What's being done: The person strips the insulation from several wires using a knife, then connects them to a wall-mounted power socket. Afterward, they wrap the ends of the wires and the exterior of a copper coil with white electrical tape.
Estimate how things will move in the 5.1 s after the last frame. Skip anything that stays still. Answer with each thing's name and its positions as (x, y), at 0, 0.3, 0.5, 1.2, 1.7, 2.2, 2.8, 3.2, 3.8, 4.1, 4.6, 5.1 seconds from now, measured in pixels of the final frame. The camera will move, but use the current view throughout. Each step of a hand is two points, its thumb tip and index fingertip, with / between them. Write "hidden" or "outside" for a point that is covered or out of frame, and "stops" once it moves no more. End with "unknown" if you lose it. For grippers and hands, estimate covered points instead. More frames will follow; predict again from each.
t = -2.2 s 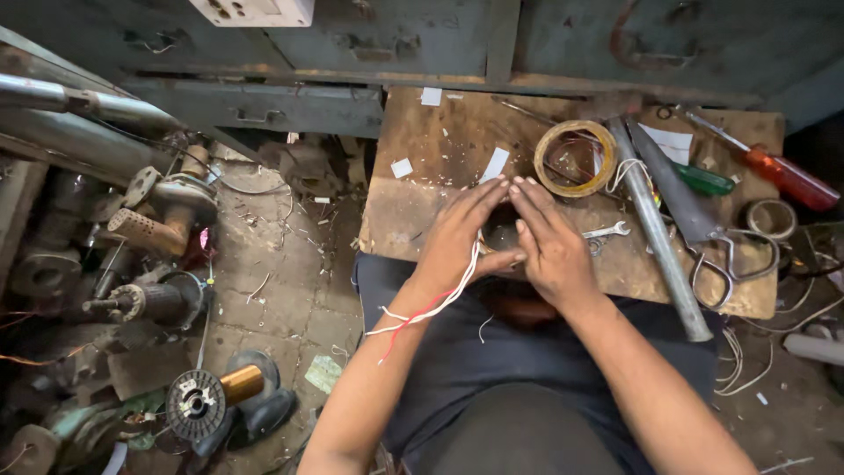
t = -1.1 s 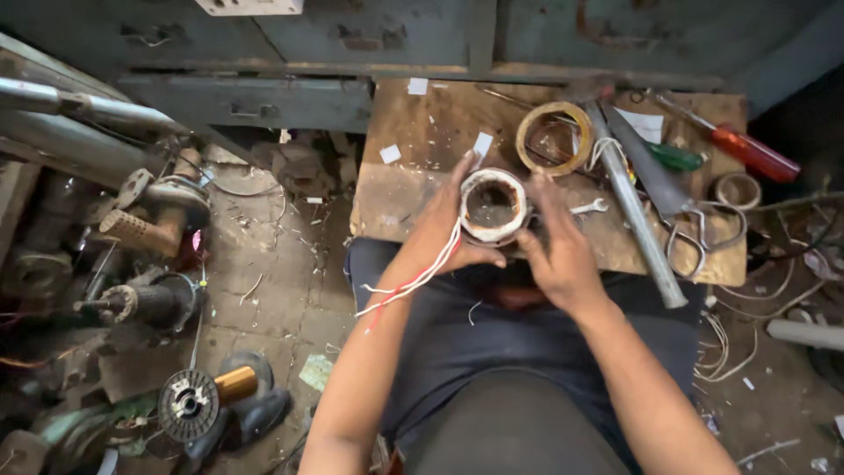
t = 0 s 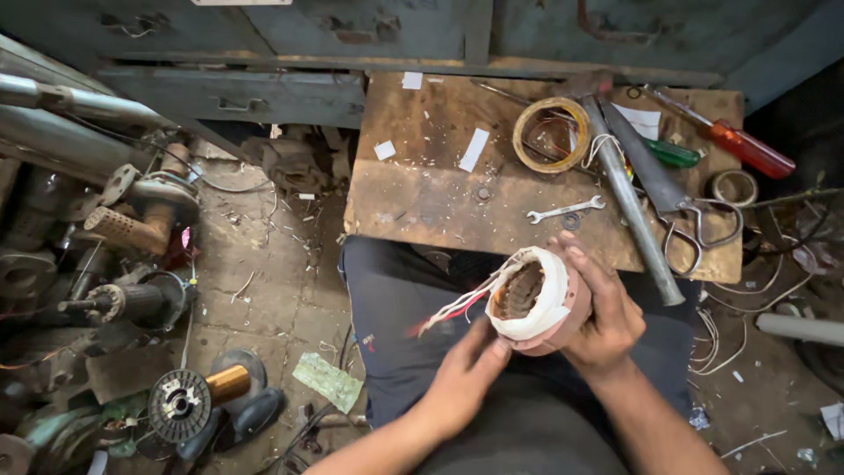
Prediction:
copper coil stator with lead wires: (538, 301) (542, 306) (543, 303) (524, 302) (498, 312) (456, 309) (494, 316) (488, 315) (481, 322) (479, 324) (488, 339) (498, 333)
left hand: (513, 357)/(500, 301) (512, 359)/(494, 319) (536, 339)/(523, 312) (510, 307)/(502, 315) (452, 275)/(474, 282) (444, 304)/(432, 267) (486, 306)/(482, 264) (471, 311)/(467, 269) (471, 335)/(460, 289) (467, 345)/(449, 300) (468, 367)/(449, 321) (483, 361)/(467, 316)
right hand: (534, 287)/(578, 248) (532, 288)/(570, 257) (536, 289)/(570, 261) (536, 284)/(549, 262) (515, 299)/(515, 290) (475, 304)/(487, 267) (555, 287)/(550, 281) (632, 296)/(622, 301) (523, 339)/(555, 293) (513, 351)/(539, 327) (523, 374)/(566, 353) (537, 363)/(572, 351)

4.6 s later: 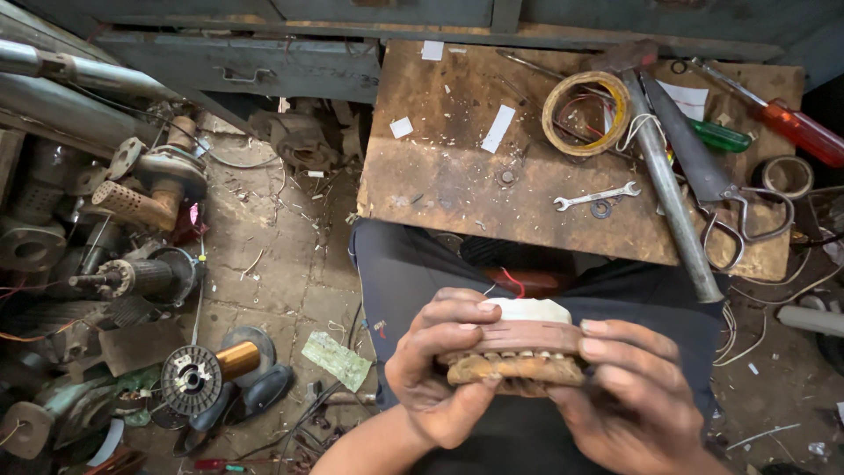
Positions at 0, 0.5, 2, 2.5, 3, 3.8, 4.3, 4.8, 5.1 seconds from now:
copper coil stator with lead wires: (517, 347) (528, 339) (429, 317) (421, 329) (414, 333) stops
roll of white tape with yellow core: (585, 112) (585, 112) (585, 112) (585, 112) (578, 147) (640, 266) (634, 268) (635, 268) (625, 269)
left hand: (492, 374)/(473, 326) (509, 368)/(494, 322) (420, 300)/(418, 277) (403, 309)/(407, 294) (419, 311)/(404, 270) (624, 318)/(615, 275) (614, 320)/(596, 293) (585, 299)/(587, 274) (578, 301)/(570, 286)
right hand: (551, 382)/(604, 365) (567, 370)/(610, 361) (447, 319)/(442, 286) (478, 285)/(480, 263) (601, 177)/(606, 159) (606, 337)/(636, 286) (595, 330)/(622, 295) (597, 319)/(611, 285) (585, 315)/(605, 277)

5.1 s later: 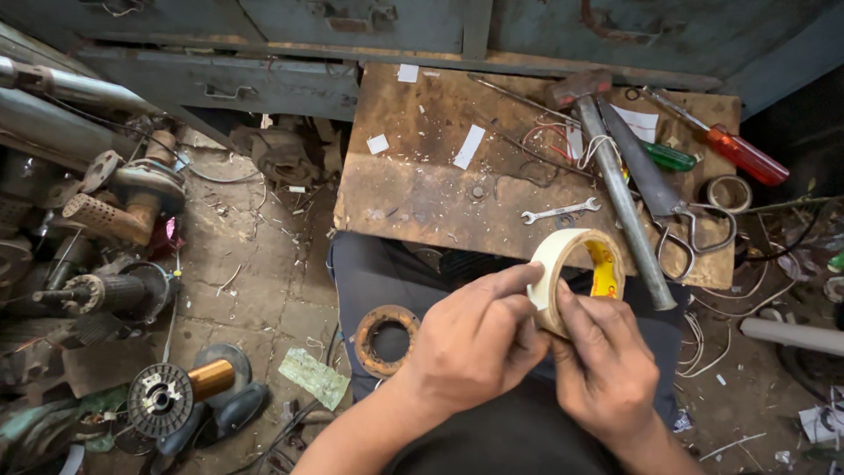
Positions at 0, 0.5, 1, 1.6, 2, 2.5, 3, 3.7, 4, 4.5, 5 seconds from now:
copper coil stator with lead wires: (389, 340) (389, 340) (389, 340) (389, 340) (389, 340) (389, 340) (384, 341) (501, 216) (493, 209) (488, 202) (491, 200)
roll of white tape with yellow core: (576, 280) (533, 295) (498, 361) (457, 345) (448, 335) (449, 322) (452, 320) (569, 278) (583, 233) (553, 153) (542, 149)
left hand: (536, 310)/(527, 295) (509, 307)/(500, 305) (398, 344)/(392, 349) (357, 392)/(355, 390) (351, 383)/(351, 381) (365, 376)/(335, 349) (404, 369)/(356, 311) (478, 260)/(492, 170) (472, 258)/(491, 173) (467, 253)/(488, 172) (470, 250)/(488, 163)
right hand: (549, 327)/(564, 289) (522, 340)/(544, 308) (510, 415)/(517, 383) (447, 391)/(470, 380) (439, 379)/(459, 368) (439, 367)/(449, 349) (442, 364)/(449, 341) (541, 323)/(550, 295) (557, 276)/(569, 253) (554, 207)/(550, 180) (548, 193)/(558, 165)

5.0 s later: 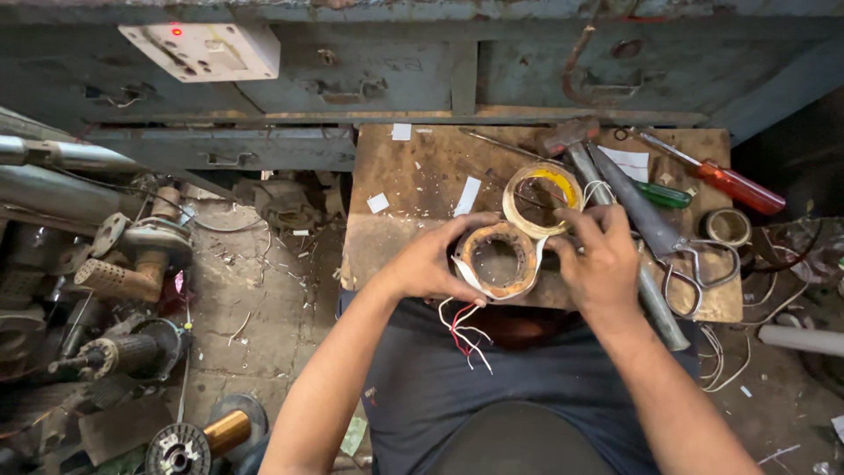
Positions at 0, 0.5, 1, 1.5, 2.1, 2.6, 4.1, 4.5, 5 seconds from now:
copper coil stator with lead wires: (498, 260) (500, 267) (507, 272) (503, 274) (500, 284) (497, 288) (520, 323) (521, 292) (531, 296)
roll of white tape with yellow core: (543, 199) (539, 196) (555, 208) (490, 190) (419, 237) (411, 281) (476, 346) (521, 355) (561, 335)
left hand: (480, 302)/(491, 215) (470, 303)/(479, 185) (516, 216)/(538, 205) (435, 208)/(458, 194) (363, 257)/(389, 239) (358, 302)/(385, 283) (443, 280)/(488, 265) (455, 288)/(479, 276) (499, 320)/(508, 280)
right hand: (552, 239)/(560, 214) (523, 258)/(549, 235) (529, 260)/(561, 220) (530, 256)/(559, 215) (529, 253)/(556, 216) (529, 253)/(557, 215) (472, 386)/(482, 362) (506, 396)/(523, 378) (550, 374)/(556, 354)

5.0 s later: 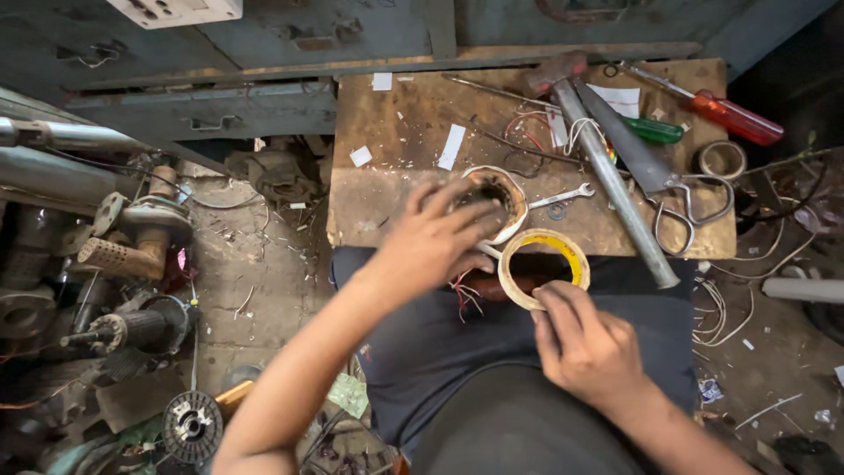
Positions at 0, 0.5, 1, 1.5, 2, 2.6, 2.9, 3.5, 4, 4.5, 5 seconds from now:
roll of white tape with yellow core: (543, 269) (582, 237) (572, 200) (597, 157) (550, 120) stops
hammer with metal pipe handle: (608, 173) (608, 173) (608, 173) (624, 169) (636, 173) stops
left hand: (484, 262)/(492, 221) (494, 251)/(491, 240) (518, 245)/(511, 221) (506, 238)/(502, 228) (513, 248)/(440, 170) (477, 205)/(473, 171) (464, 200)/(447, 167) (477, 171)/(478, 159) (472, 167)/(481, 154) (492, 253)/(490, 223) (486, 249)/(490, 225)
right hand: (537, 312)/(542, 291) (543, 256)/(569, 269) (535, 232)/(552, 220) (597, 174)/(599, 180) (550, 184)/(545, 160) (499, 183)/(485, 167) (521, 183)/(501, 157) (490, 170)/(486, 153) (499, 170)/(495, 154) (509, 250)/(505, 230) (512, 241)/(500, 224)

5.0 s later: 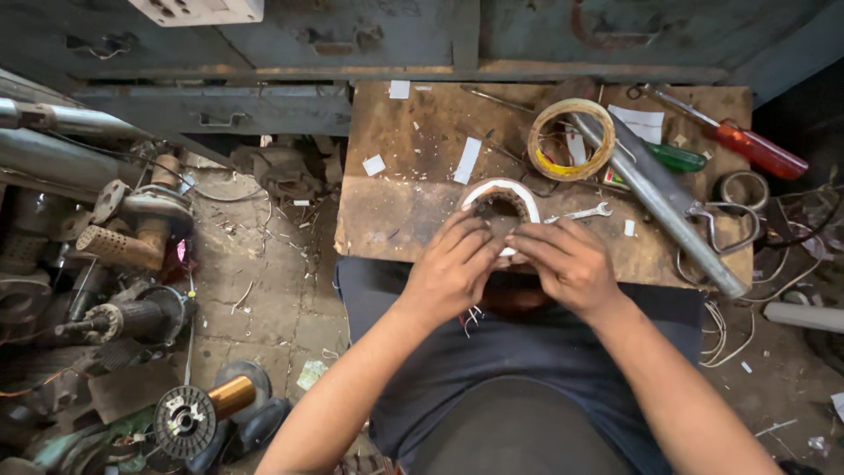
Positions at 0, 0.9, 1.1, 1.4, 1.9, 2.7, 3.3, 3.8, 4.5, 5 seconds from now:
copper coil stator with lead wires: (500, 219) (497, 206) (495, 200) (498, 219) (530, 250) (515, 267) (605, 318) (607, 323) (633, 327) (624, 333)
left hand: (496, 260)/(502, 236) (513, 259)/(500, 228) (516, 252)/(497, 220) (425, 236)/(470, 201) (473, 263)/(507, 213) (557, 337)/(511, 279) (595, 391)/(589, 338) (596, 402)/(608, 289) (589, 303)/(589, 271) (581, 305)/(592, 267)
right hand: (523, 253)/(512, 235) (589, 283)/(591, 269) (587, 314)/(588, 308) (643, 312)/(623, 293) (500, 402)/(499, 371) outside (626, 385)/(647, 269) (631, 384)/(649, 267) (693, 373)/(625, 256) (675, 376)/(621, 262)

